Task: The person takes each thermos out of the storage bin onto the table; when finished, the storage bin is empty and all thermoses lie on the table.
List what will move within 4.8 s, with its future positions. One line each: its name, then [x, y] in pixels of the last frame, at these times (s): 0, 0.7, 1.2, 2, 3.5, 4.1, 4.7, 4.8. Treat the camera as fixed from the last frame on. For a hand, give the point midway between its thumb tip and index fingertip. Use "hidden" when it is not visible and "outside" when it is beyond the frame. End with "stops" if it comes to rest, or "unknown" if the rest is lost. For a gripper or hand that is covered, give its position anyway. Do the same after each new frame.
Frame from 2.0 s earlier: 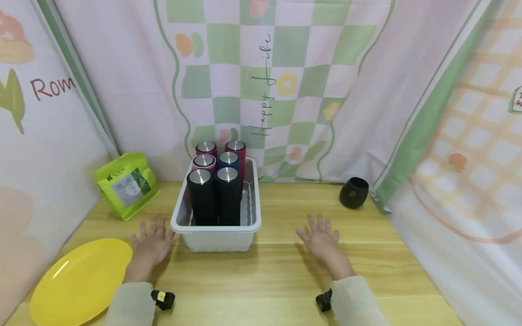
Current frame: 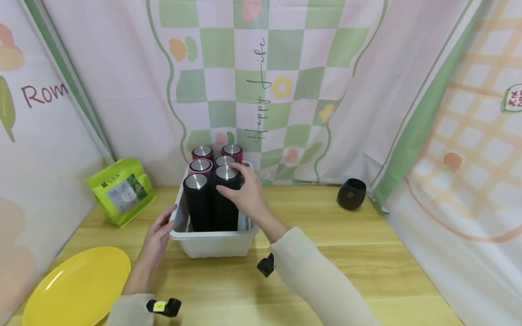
black thermos: [227, 199] [269, 152] [312, 164] [327, 179] [333, 175] stops
right hand: [234, 174] [290, 112] [332, 130] [344, 153] [272, 141] [218, 170] [206, 186] [205, 186]

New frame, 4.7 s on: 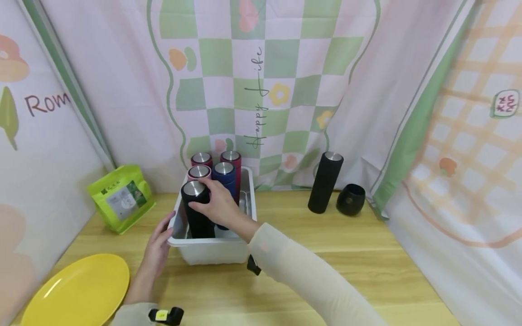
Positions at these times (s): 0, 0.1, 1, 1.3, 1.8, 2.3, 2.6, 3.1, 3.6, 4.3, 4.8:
black thermos: [198, 210] [198, 210] [220, 185] [244, 166] [288, 165] [296, 177] [295, 179] [296, 180] stops
right hand: [205, 191] [203, 192] [228, 150] [259, 124] [302, 130] [312, 148] [310, 153] [311, 155] [311, 157] [313, 157] [282, 148]

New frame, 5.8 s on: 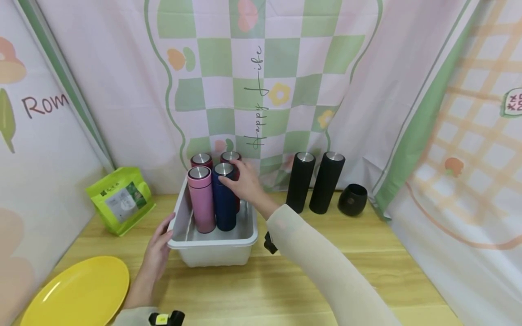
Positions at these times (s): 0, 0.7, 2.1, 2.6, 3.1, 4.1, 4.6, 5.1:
blue thermos: [225, 197] [227, 196] [276, 164] [273, 179] stops
right hand: [236, 168] [237, 167] [292, 134] [286, 152] [285, 158] [275, 147] [233, 155] [214, 167]

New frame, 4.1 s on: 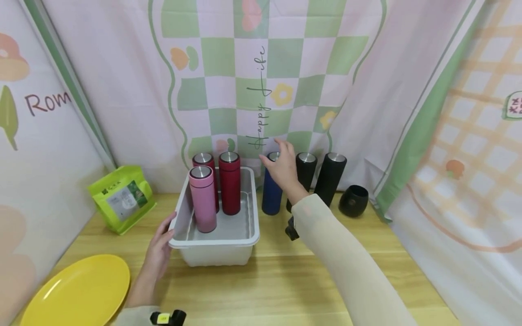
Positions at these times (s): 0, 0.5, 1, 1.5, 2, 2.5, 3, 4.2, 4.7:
pink thermos: [203, 199] [203, 199] [204, 199] [204, 200] [206, 198] [225, 168] [273, 156] [333, 197] [336, 201]
right hand: [278, 147] [235, 155] [216, 166] [208, 173] [208, 170] [232, 134] [289, 115] [353, 168] [357, 174]

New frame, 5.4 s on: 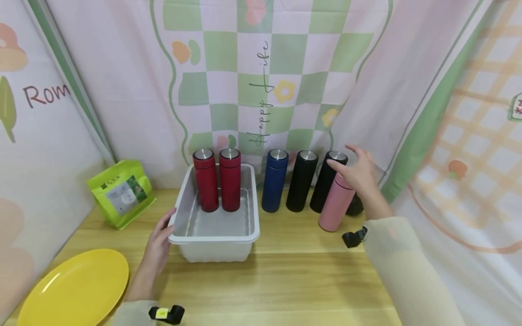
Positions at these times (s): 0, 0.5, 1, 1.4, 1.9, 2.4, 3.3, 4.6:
red thermos: [230, 180] [230, 180] [230, 180] [231, 181] [230, 181] [231, 173] [285, 155] [311, 196]
right hand: [347, 152] [281, 142] [252, 150] [243, 155] [239, 155] [240, 142] [305, 116] [328, 169]

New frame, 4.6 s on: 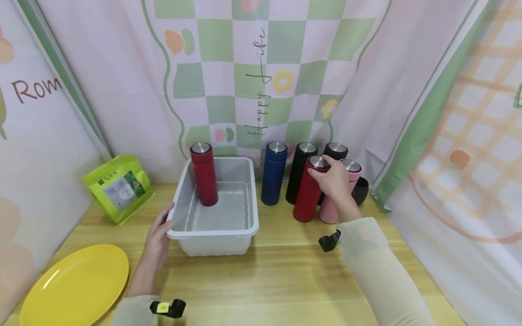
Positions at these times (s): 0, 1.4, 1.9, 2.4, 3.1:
right hand: [327, 162] [229, 141] [205, 142] [209, 151] [210, 153]

